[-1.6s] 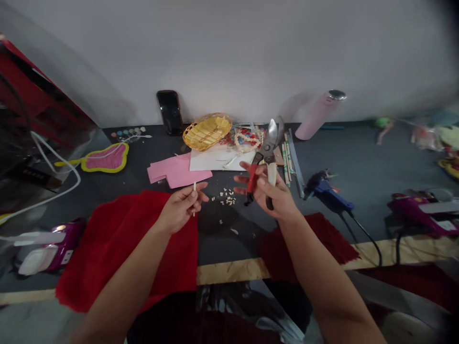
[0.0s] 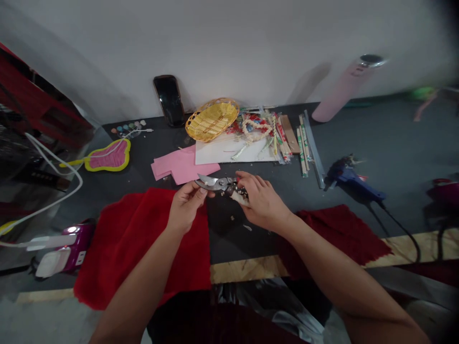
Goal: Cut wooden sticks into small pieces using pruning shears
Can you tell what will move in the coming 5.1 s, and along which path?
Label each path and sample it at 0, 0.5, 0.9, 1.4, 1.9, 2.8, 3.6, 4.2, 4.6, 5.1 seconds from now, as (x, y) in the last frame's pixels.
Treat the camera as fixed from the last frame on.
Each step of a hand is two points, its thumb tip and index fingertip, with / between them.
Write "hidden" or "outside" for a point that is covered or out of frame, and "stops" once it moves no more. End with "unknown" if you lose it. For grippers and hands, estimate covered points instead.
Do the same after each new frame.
left hand: (207, 189)/(208, 190) (206, 192)/(208, 191) (205, 195)/(209, 201) (208, 194)/(208, 191) (207, 195)/(206, 198) (205, 195)/(209, 197) (207, 195)/(205, 198) (209, 200)/(213, 204) (211, 195)/(210, 195) (211, 199)/(211, 201)
right hand: (243, 199)/(234, 183) (245, 202)/(232, 178) (245, 201)/(232, 174) (246, 199)/(233, 174) (244, 200)/(232, 176) (249, 202)/(232, 180) (245, 203)/(232, 181) (247, 202)/(231, 178) stops

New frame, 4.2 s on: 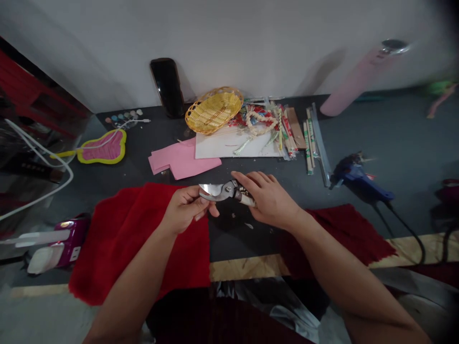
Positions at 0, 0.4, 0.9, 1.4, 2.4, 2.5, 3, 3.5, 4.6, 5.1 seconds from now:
left hand: (210, 198)/(214, 202) (212, 191)/(211, 191) (212, 196)/(212, 198) (212, 195)/(214, 198) (211, 194)/(215, 197) (212, 194)/(215, 200) (212, 191)/(213, 194) (213, 193)/(213, 194) (211, 196)/(213, 197) (213, 195)/(214, 198)

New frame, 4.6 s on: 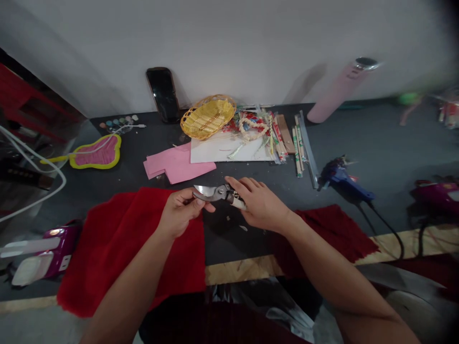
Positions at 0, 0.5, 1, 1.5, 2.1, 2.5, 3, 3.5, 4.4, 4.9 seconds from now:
pruning shears with red and white handles: (224, 193) (226, 194) (226, 189) (224, 192) (226, 194) (253, 161) stops
thin wooden stick: hidden hidden hidden hidden hidden (198, 192) (200, 191) (200, 188) (233, 130) (202, 122)
left hand: (205, 199)/(207, 200) (207, 198)/(208, 201) (206, 194)/(206, 196) (206, 195)/(206, 196) (206, 197)/(206, 200) (204, 189)/(205, 192) (207, 192)/(206, 191) (210, 190)/(209, 182) (242, 134)/(241, 135) (211, 127)/(209, 125)
right hand: (241, 204)/(227, 177) (245, 209)/(228, 186) (242, 201)/(229, 176) (239, 205)/(226, 182) (240, 204)/(228, 182) (255, 176)/(262, 156) stops

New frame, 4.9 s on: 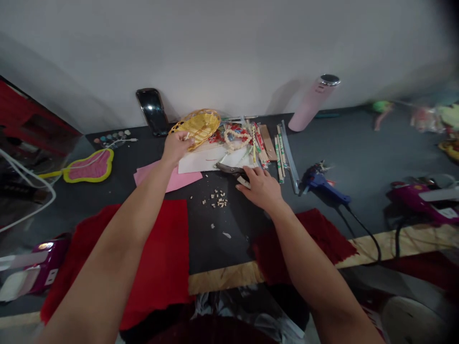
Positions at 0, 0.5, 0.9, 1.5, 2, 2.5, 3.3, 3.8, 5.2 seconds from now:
pruning shears with red and white handles: (237, 172) (238, 171) (238, 172) (251, 162) (237, 170) (208, 192) (205, 194) (205, 195) (207, 201)
thin wooden stick: (186, 136) (181, 150) (177, 163) (169, 187) (177, 194) (176, 195) (176, 198) (175, 198) hidden
yellow woven basket: (196, 129) (187, 130) (190, 140) stops
left hand: (195, 140)/(194, 138) (177, 148)/(181, 146) (170, 161)/(176, 158) (172, 193)/(175, 184) (179, 198)/(181, 193) (178, 200)/(178, 198) (182, 201)/(182, 199) (181, 201)/(181, 200) (181, 208)/(184, 209)
right hand: (239, 185)/(244, 168) (239, 185)/(244, 168) (239, 185)/(244, 168) (250, 168)/(252, 161) (233, 194)/(225, 177) (227, 207)/(213, 193) (223, 207)/(210, 196) (222, 208)/(210, 197) (225, 208)/(209, 185)

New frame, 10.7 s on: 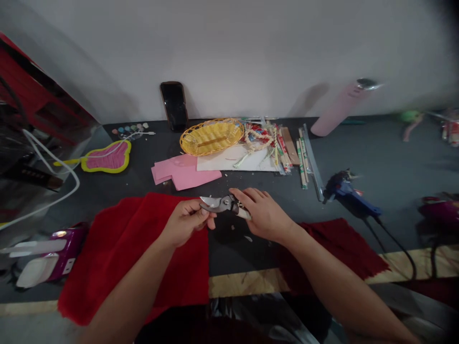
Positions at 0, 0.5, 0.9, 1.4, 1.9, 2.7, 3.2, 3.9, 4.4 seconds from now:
pruning shears with red and white handles: (229, 204) (231, 205) (231, 198) (229, 202) (233, 205) (229, 202) (229, 207) (255, 172) (255, 174)
left hand: (211, 209)/(213, 216) (210, 210)/(213, 217) (209, 202)/(211, 209) (209, 202)/(211, 209) (212, 209)/(215, 218) (211, 206)/(214, 211) (208, 210)/(213, 216) (195, 182)/(198, 179) (196, 158)/(196, 159)
right hand: (248, 214)/(231, 191) (245, 217)/(230, 195) (246, 210)/(233, 186) (248, 213)/(232, 191) (245, 218)/(232, 197) (248, 215)/(232, 192) (243, 219)/(228, 197) (255, 187)/(262, 169) (256, 188)/(260, 171)

